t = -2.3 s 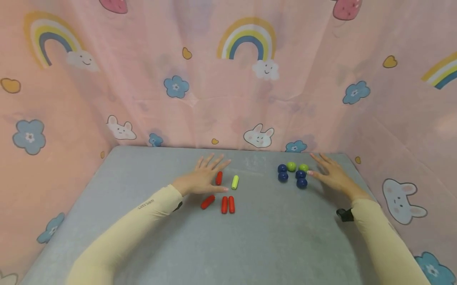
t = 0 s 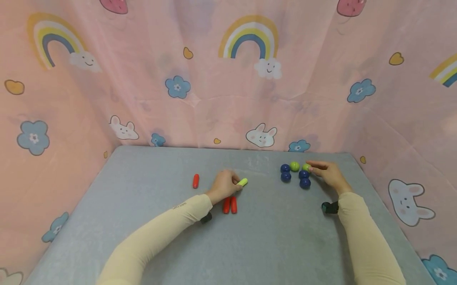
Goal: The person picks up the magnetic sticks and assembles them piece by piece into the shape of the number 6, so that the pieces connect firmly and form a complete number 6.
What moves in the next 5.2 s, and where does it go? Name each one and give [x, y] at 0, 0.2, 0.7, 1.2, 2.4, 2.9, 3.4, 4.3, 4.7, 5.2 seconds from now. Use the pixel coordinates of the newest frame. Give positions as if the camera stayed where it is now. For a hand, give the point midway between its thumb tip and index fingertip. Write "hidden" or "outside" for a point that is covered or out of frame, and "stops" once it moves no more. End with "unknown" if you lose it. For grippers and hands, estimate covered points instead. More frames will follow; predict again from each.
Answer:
lime green magnetic stick: [242, 183] [243, 184] [247, 184] [250, 185] [254, 188] [257, 189] [261, 192] [267, 197] stops
lime green magnetic ball: [307, 167] [307, 167] [308, 167] [310, 167] [309, 172] [303, 180] [291, 191] [283, 198] stops
left hand: [247, 184] [248, 184] [253, 184] [255, 185] [260, 188] [263, 189] [267, 193] [272, 197] stops
right hand: [313, 165] [313, 164] [314, 163] [317, 163] [317, 168] [310, 177] [298, 189] [290, 196] stops

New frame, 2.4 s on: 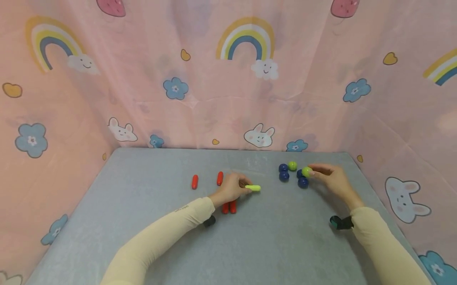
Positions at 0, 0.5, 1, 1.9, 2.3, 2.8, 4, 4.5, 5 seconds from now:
lime green magnetic stick: [253, 188] [255, 189] [260, 192] [265, 197] [267, 198] stops
lime green magnetic ball: [306, 171] [301, 179] [290, 191] [281, 198] [281, 199] stops
left hand: [258, 188] [261, 189] [265, 192] [271, 197] [272, 198] [273, 199] [273, 198] [291, 172] [297, 158]
right hand: [315, 167] [307, 176] [296, 188] [289, 195] [288, 196] stops

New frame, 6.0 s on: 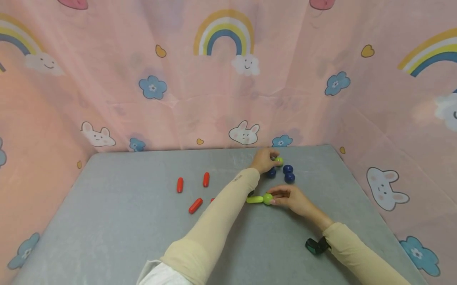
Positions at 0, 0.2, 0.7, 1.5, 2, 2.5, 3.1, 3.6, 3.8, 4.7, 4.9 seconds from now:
lime green magnetic ball: [279, 162] [279, 161] [279, 161] [280, 158] [278, 157] [269, 167] [244, 182] [235, 192] [236, 195] [239, 198] [240, 198]
left hand: [286, 158] [285, 158] [284, 159] [286, 157] [284, 157] [275, 166] [252, 182] [242, 192] [243, 194] [247, 197] [248, 197]

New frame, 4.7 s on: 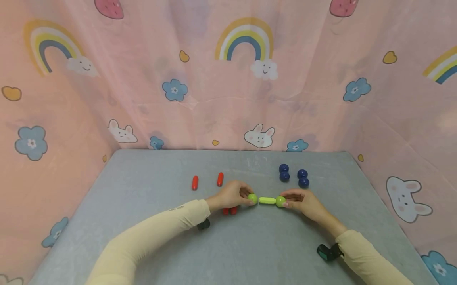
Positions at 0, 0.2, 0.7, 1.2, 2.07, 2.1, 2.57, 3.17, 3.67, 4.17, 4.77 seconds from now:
red magnetic stick: [209, 203] [209, 203] [209, 203] [209, 203] [209, 203] [209, 203] [209, 203] [210, 203] [213, 200] [227, 203] [248, 213]
left hand: [260, 199] [261, 199] [261, 199] [256, 194] [222, 191] [221, 192] [218, 198] [218, 202] [221, 199] [236, 202] [255, 211]

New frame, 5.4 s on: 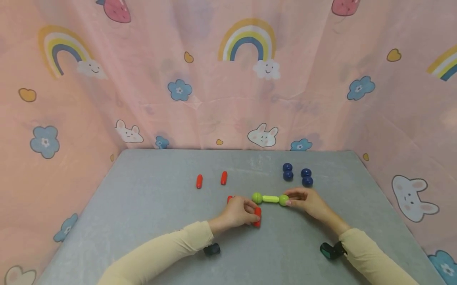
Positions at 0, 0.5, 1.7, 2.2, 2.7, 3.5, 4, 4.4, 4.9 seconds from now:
dark blue magnetic ball: [308, 181] [308, 181] [308, 181] [308, 181] [308, 181] [308, 181] [307, 182] [306, 182] [296, 187]
right hand: [291, 197] [290, 197] [290, 197] [289, 196] [294, 190] [316, 177] [313, 178] [312, 178] [302, 185]

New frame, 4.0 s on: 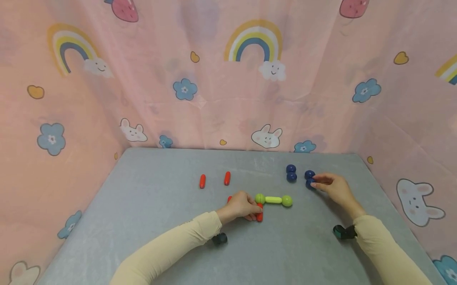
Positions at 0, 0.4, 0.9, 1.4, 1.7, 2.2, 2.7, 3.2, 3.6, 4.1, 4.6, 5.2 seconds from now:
dark blue magnetic ball: [311, 184] [310, 184] [300, 189] [279, 208] [269, 222] [262, 228] stops
left hand: [267, 212] [267, 212] [268, 212] [268, 211] [267, 211] [268, 211] [268, 211] [268, 211] [267, 210] [253, 196] [239, 197] [238, 201]
right hand: [317, 180] [316, 180] [306, 186] [286, 205] [275, 217] [268, 224] stops

